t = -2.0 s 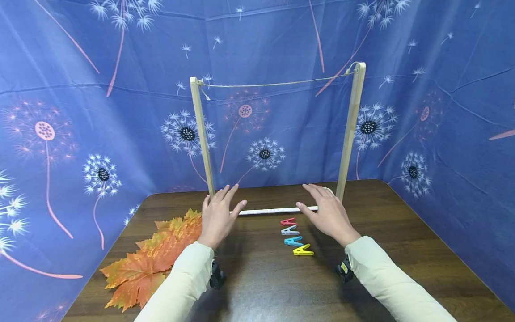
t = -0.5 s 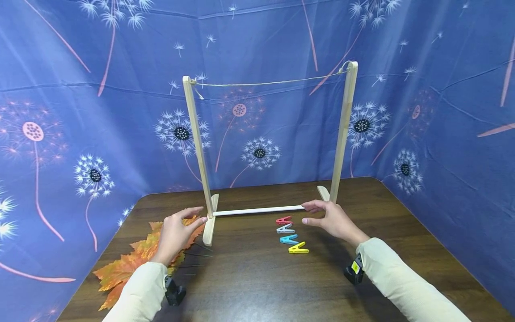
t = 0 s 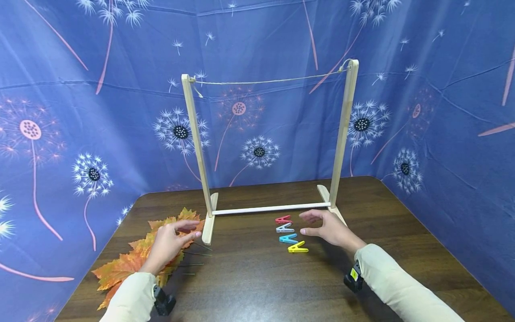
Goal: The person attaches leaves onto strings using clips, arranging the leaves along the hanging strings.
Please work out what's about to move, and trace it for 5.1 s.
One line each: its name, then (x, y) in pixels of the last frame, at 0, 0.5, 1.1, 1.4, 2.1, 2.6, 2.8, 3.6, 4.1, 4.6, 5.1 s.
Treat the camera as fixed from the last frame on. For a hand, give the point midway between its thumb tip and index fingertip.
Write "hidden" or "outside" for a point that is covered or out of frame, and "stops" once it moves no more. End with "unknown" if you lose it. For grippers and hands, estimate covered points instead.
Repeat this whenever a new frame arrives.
yellow clothespin: (298, 248) (298, 248) (298, 248) (298, 248) (298, 249) (297, 249) (297, 249) (292, 236) (291, 228) (291, 219) (288, 212)
orange maple leaf: (123, 279) (123, 279) (123, 279) (123, 279) (124, 278) (125, 279) (126, 279) (119, 274) (156, 261) (180, 251) (199, 234)
left hand: (203, 230) (201, 254) (197, 276) (196, 280) (192, 281) (193, 279) (192, 274) (193, 251) (195, 229) (207, 206) (217, 188)
right hand: (305, 226) (305, 234) (305, 246) (305, 250) (306, 253) (307, 253) (307, 253) (300, 237) (297, 229) (298, 219) (294, 213)

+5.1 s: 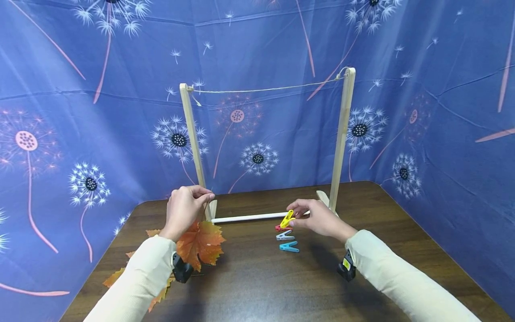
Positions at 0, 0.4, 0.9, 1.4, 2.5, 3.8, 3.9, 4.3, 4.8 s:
yellow clothespin: (287, 219) (286, 210) (282, 192) (276, 173) (261, 111) (237, 84) (237, 85) (235, 87) (235, 89)
orange maple leaf: (198, 243) (209, 234) (219, 223) (227, 206) (235, 173) (236, 147) (236, 147) stops
left hand: (216, 196) (220, 187) (227, 175) (232, 157) (237, 119) (232, 96) stops
right hand: (294, 219) (292, 210) (290, 191) (284, 171) (269, 107) (243, 77) (244, 78) (243, 80) (242, 83)

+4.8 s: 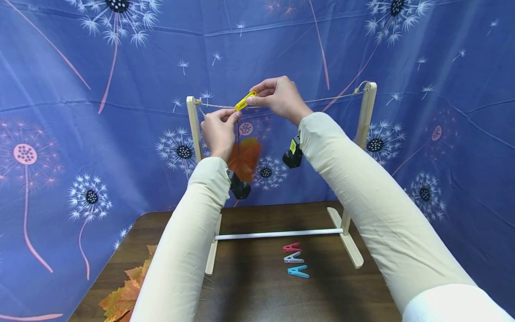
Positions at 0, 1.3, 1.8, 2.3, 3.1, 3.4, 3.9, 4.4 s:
yellow clothespin: (245, 101) (248, 114) stops
orange maple leaf: (244, 158) (242, 168) stops
left hand: (242, 108) (245, 123) (246, 126) (237, 138) (227, 162) (224, 177) (213, 206) (208, 229)
right hand: (252, 95) (261, 102) (269, 105) (278, 124) (290, 156) (292, 170) (303, 192) (312, 215)

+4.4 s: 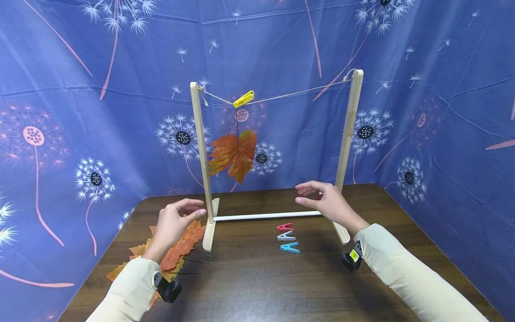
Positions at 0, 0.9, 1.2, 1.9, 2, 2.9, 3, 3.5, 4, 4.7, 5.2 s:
turquoise clothespin: (290, 248) (290, 248) (290, 248) (290, 248) (290, 248) (289, 247) (289, 247) (290, 246) (292, 244) (289, 235) (289, 229)
orange maple leaf: (121, 271) (121, 271) (121, 271) (121, 271) (121, 271) (139, 270) (139, 270) (140, 271) (140, 273) (141, 271) (163, 269)
left hand: (206, 208) (206, 238) (205, 248) (201, 265) (201, 267) (201, 275) (200, 276) (198, 276) (200, 269) (201, 259) (204, 245)
right hand: (302, 195) (304, 223) (304, 231) (301, 244) (300, 245) (298, 252) (299, 252) (299, 252) (300, 250) (298, 238) (295, 229)

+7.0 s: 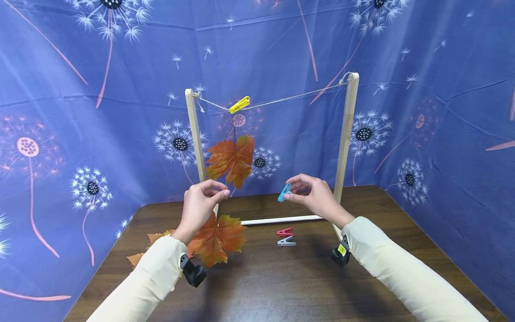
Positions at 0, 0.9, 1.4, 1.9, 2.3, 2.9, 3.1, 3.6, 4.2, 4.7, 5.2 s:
turquoise clothespin: (284, 192) (287, 158) (287, 143) (285, 127) (281, 111) (274, 101) (273, 100) (268, 100) (266, 105) stops
orange maple leaf: (217, 238) (243, 211) (248, 199) (252, 186) (258, 177) (263, 166) (264, 163) (266, 158) (264, 158) (262, 157) (259, 161)
left hand: (233, 192) (252, 163) (255, 151) (259, 137) (263, 128) (265, 116) (265, 113) (265, 110) (266, 112) (266, 114) (266, 117)
right hand: (290, 191) (295, 156) (297, 140) (296, 122) (292, 106) (285, 95) (283, 93) (278, 92) (275, 97) (275, 98) (284, 95)

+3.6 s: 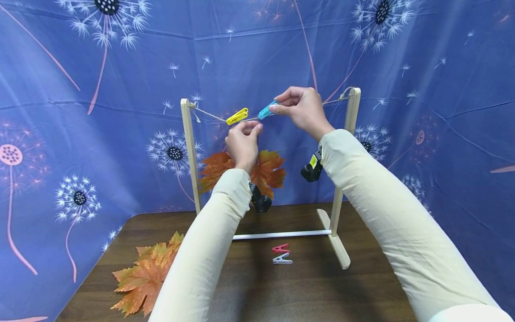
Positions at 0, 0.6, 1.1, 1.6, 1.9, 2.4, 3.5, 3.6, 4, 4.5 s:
orange maple leaf: (263, 172) (262, 171) (259, 171) (257, 176) (252, 173) stops
left hand: (264, 121) (264, 123) (265, 125) (264, 128) (262, 129) (258, 139) (235, 181) (233, 184) (225, 197) (217, 217)
right hand: (277, 103) (274, 108) (274, 109) (284, 106) (286, 111) (289, 126) (291, 170) (292, 174) (293, 193) (295, 215)

